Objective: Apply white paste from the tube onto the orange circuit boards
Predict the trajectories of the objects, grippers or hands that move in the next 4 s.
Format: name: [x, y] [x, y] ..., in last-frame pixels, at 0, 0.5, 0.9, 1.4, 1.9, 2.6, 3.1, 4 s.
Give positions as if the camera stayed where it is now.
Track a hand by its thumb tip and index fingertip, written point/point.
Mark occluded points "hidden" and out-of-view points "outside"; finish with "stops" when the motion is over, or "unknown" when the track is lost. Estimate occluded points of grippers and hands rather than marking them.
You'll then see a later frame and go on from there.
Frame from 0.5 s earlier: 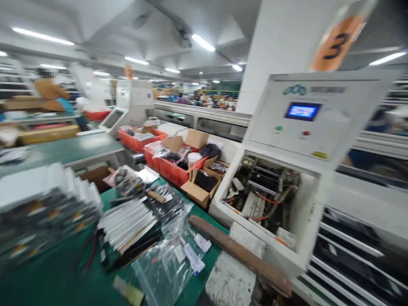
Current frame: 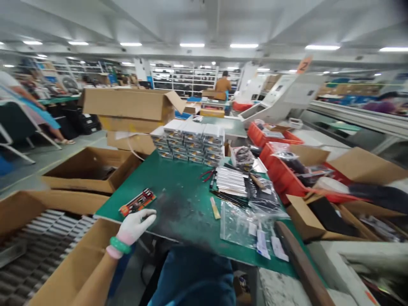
orange circuit board: [138, 202] [138, 206] [165, 194] [166, 193] [166, 193] [166, 193] [159, 189] [159, 189]
black marker pen: hidden hidden hidden hidden hidden [215, 203] [191, 198] [194, 201]
left hand: [156, 215]/[156, 213] [130, 221]/[127, 204] [164, 207]/[160, 195] unknown

